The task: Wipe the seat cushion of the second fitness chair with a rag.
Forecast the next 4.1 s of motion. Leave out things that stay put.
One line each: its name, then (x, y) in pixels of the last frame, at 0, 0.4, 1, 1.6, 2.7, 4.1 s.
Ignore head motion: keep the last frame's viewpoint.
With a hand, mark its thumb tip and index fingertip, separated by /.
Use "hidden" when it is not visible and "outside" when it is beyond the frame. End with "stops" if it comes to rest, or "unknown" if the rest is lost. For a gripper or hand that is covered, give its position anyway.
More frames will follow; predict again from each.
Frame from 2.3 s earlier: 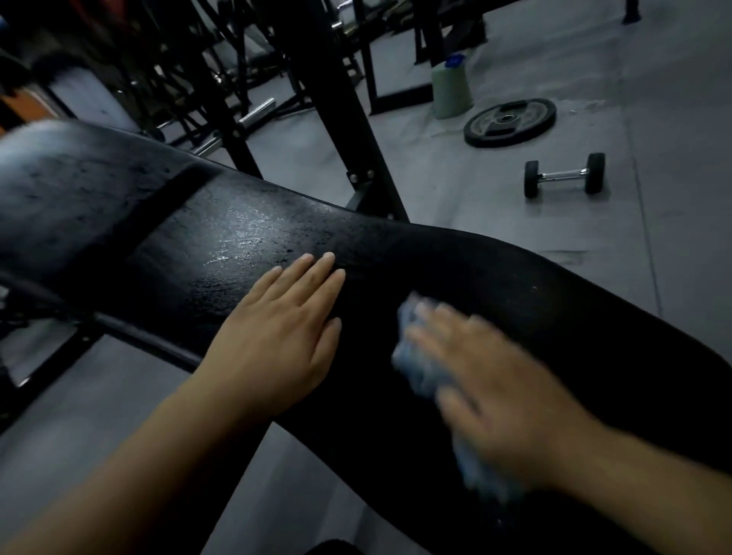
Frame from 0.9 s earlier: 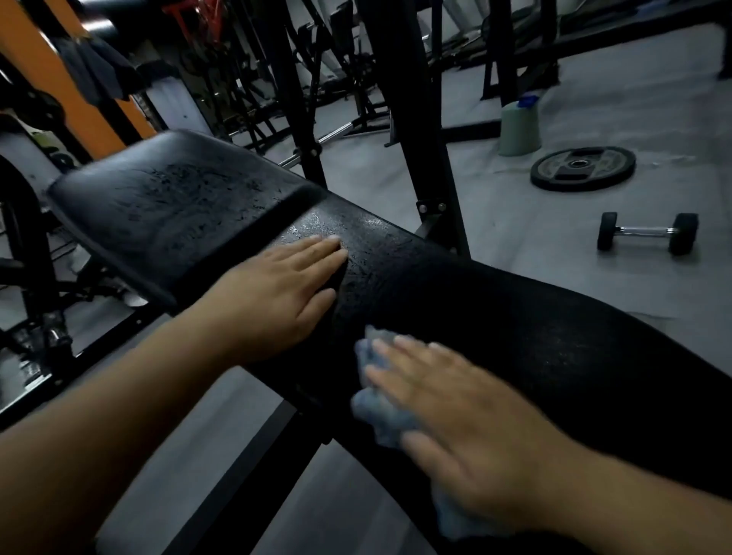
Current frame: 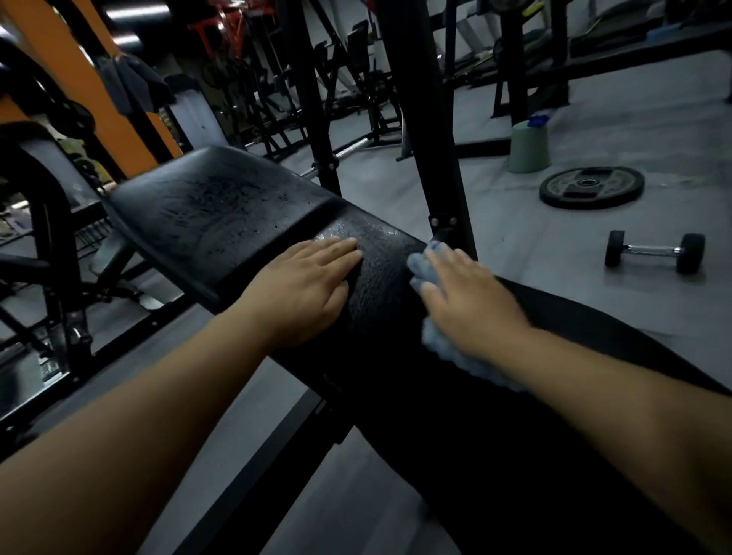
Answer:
blue cleaning rag: (437, 326) (387, 296) (330, 316) (320, 274) (322, 270) (284, 173)
left hand: (352, 278)/(363, 245) (305, 253)/(312, 218) (276, 247)/(282, 212) (263, 239)/(265, 207) (327, 244)/(320, 216) (306, 193)/(315, 177)
right hand: (422, 280)/(429, 244) (375, 250)/(380, 216) (337, 322)/(316, 278) (307, 229)/(312, 197) (324, 238)/(329, 216) (273, 251)/(284, 225)

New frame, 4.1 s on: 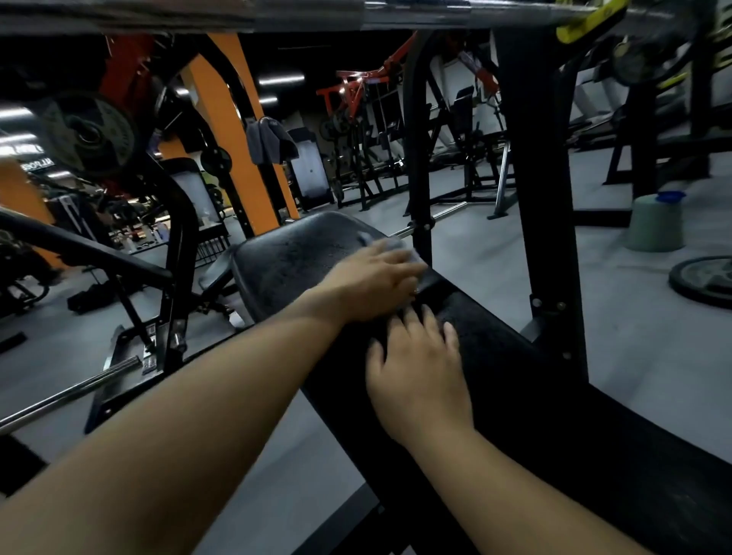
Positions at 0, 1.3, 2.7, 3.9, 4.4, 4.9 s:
blue cleaning rag: (395, 252) (330, 263) (432, 369) (523, 488) outside outside
left hand: (415, 276)/(424, 257) (347, 265)/(355, 236) (390, 327)/(391, 291) (486, 455)/(492, 388) (542, 519)/(557, 442) outside/(612, 526)
right hand: (374, 339)/(387, 307) (389, 358)/(393, 336) (429, 326)/(449, 295) (492, 465)/(502, 397) outside/(559, 550) outside/(699, 504)

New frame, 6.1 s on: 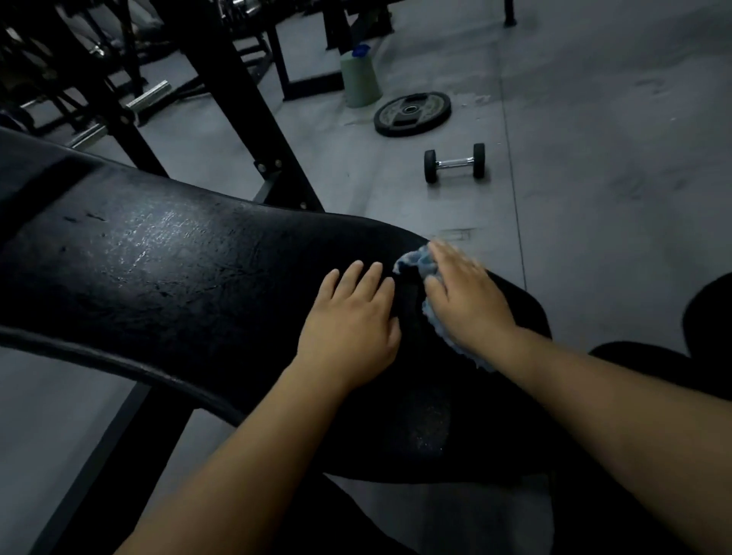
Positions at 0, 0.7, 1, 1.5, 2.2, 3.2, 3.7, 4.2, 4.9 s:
blue cleaning rag: (429, 292) (480, 320) (487, 332) (552, 343) (717, 301) outside outside outside outside
left hand: (395, 313)/(389, 272) (459, 308)/(453, 268) (464, 310)/(458, 267) (479, 309)/(469, 268) (699, 366)/(684, 329) outside/(731, 299) outside outside outside
right hand: (431, 272)/(434, 237) (485, 310)/(486, 282) (488, 340)/(500, 307) (566, 362)/(553, 316) (699, 349)/(683, 320) outside outside outside outside

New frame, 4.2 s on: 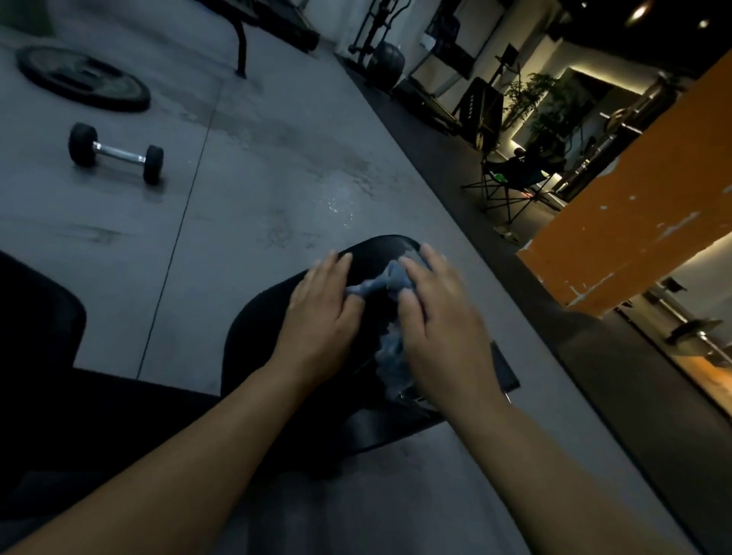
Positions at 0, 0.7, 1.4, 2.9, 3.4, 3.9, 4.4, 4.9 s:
blue cleaning rag: (395, 309) (437, 285) (326, 274) (322, 328) (379, 260) (372, 239) (360, 289) (356, 292)
left hand: (357, 289)/(348, 250) (463, 300)/(451, 238) (346, 291)/(343, 269) (364, 352)/(352, 314) (395, 285)/(398, 256) (443, 330)/(451, 282) (305, 282)/(296, 255) (323, 288)/(318, 286)
right hand: (406, 287)/(400, 257) (472, 231)/(441, 227) (362, 267)/(375, 251) (375, 292)/(369, 281) (430, 289)/(426, 268) (412, 236)/(392, 233) (388, 227)/(395, 220) (391, 268)/(385, 258)

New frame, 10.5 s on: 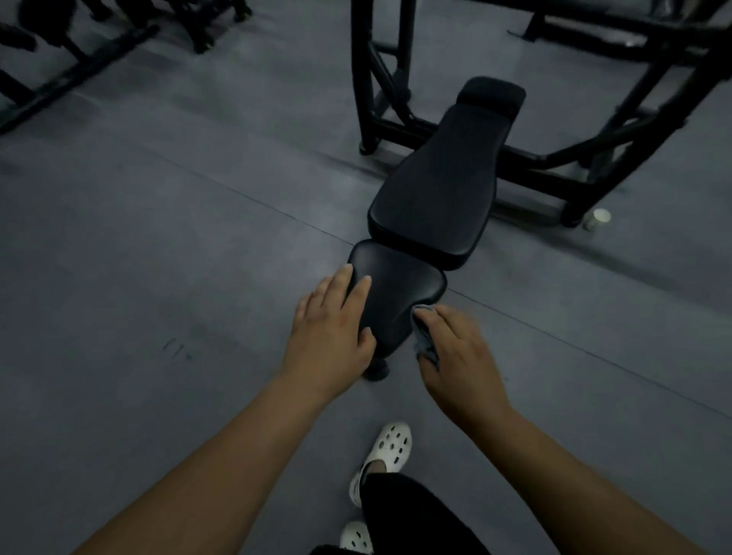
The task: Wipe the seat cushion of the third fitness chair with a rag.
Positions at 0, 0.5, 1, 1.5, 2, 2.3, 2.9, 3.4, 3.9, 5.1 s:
blue cleaning rag: (423, 334) (406, 288) (402, 283) (380, 303) (394, 262) (393, 272) (355, 268) (367, 293) (380, 290) (387, 287)
left hand: (368, 323)/(362, 269) (353, 277)/(361, 247) (377, 281)/(383, 266) (373, 282)/(385, 267) (367, 274)/(377, 256) (365, 276)/(376, 258) (354, 269)/(355, 250) (349, 276)/(364, 260) (356, 277)/(366, 260) (377, 280)/(388, 265)
right hand: (424, 356)/(420, 311) (404, 298)/(412, 269) (388, 290)/(401, 280) (379, 309)/(383, 293) (390, 266)/(398, 254) (389, 277)/(399, 261) (356, 276)/(357, 264) (368, 303)/(374, 285) (380, 296)/(388, 279) (379, 296)/(387, 281)

